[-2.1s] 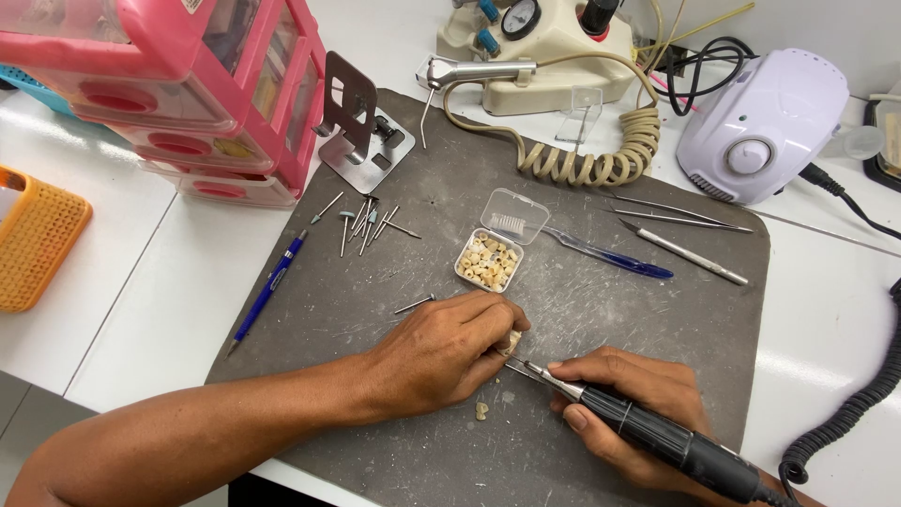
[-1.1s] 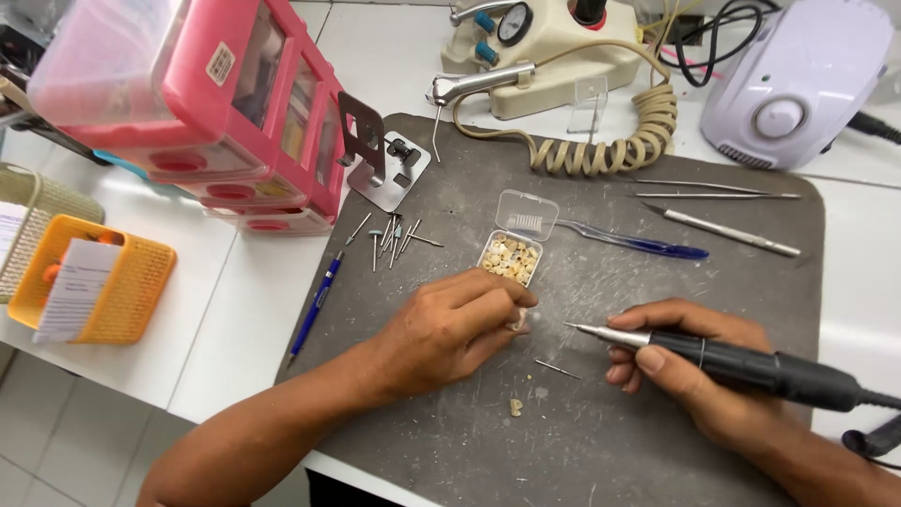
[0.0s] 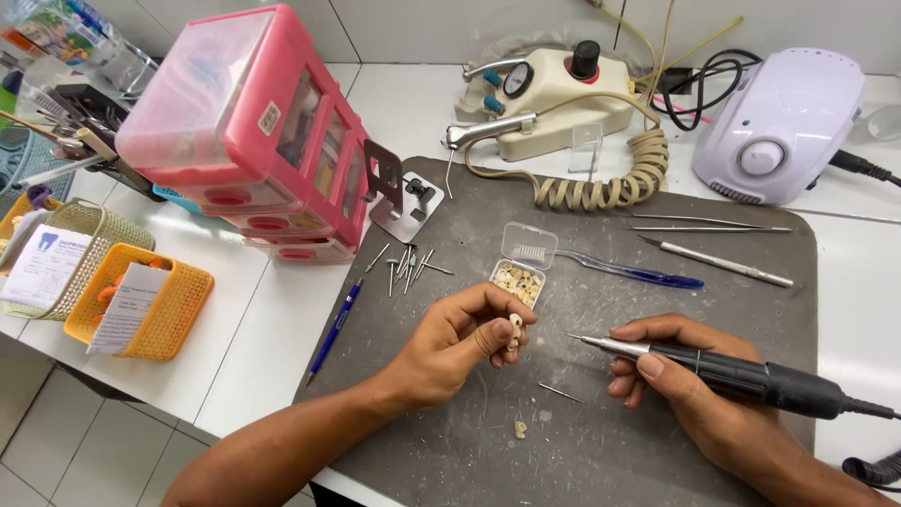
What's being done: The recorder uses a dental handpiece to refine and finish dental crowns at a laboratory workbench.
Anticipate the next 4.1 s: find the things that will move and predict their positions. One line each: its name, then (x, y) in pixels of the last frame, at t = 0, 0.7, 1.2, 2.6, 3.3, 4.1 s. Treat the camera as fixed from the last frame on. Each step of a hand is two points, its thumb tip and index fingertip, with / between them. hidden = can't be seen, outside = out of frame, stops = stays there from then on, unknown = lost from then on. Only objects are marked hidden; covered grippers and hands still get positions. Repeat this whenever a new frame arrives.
black dental handpiece: (712, 370) (709, 376) hidden (699, 408) (677, 422) (672, 424)
ivory multi-tooth dental bridge: (515, 331) (514, 338) (508, 338) (533, 368) stops
left hand: (520, 339)/(535, 328) (513, 326)/(532, 328) (512, 325)/(528, 331) (522, 385)/(536, 352) (516, 390)/(539, 360) (521, 389)/(539, 360)

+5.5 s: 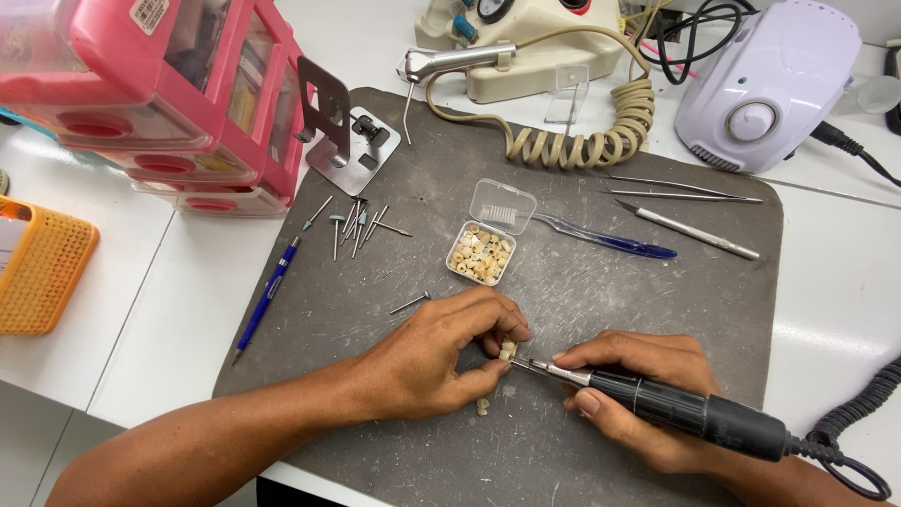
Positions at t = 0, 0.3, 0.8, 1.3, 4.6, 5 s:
black dental handpiece: (659, 403) (658, 403) (660, 403) (687, 385) (696, 331) (704, 341)
ivory multi-tooth dental bridge: (507, 349) (507, 349) (507, 349) (511, 351) (527, 336) (527, 336)
left hand: (502, 368)/(522, 339) (502, 368)/(522, 340) (502, 369)/(522, 340) (505, 372)/(521, 342) outside (492, 368)/(512, 317)
right hand: (583, 393)/(563, 364) (583, 393)/(563, 363) (582, 394)/(562, 364) (614, 380)/(585, 352) (642, 323)/(611, 291) (649, 332)/(612, 298)

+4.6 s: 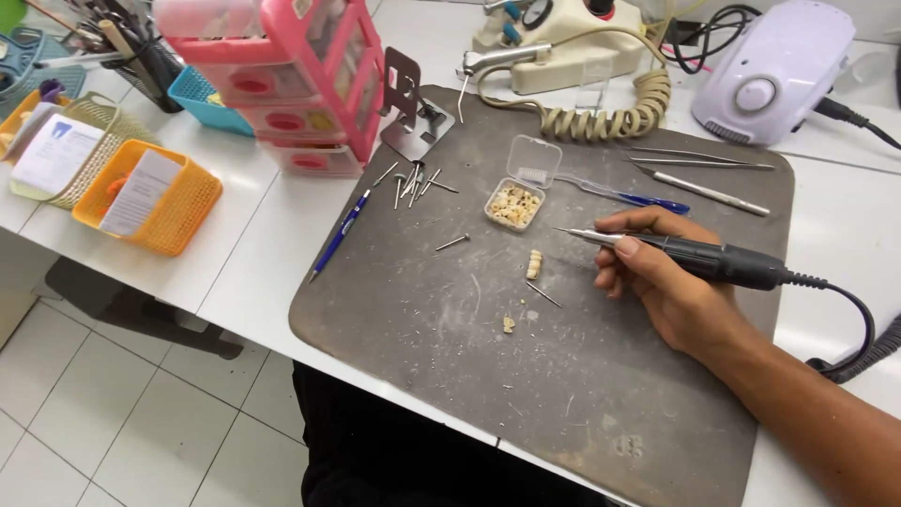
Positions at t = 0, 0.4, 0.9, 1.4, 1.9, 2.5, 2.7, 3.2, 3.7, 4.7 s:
black dental handpiece: (679, 255) (684, 262) (670, 294) (660, 314) (659, 314) (646, 319) stops
ivory multi-tooth dental bridge: (534, 265) (534, 265) (520, 257) (509, 258) (512, 260) (516, 266) stops
left hand: (98, 285)/(106, 253) (499, 279)/(517, 236) (516, 264)/(513, 249) (504, 266)/(508, 255) (505, 261)/(519, 245) (506, 264)/(527, 251) stops
right hand: (630, 247)/(607, 227) (635, 253)/(608, 233) (616, 287)/(597, 261) (603, 307)/(585, 287) (603, 307)/(584, 288) (586, 311)/(568, 290) stops

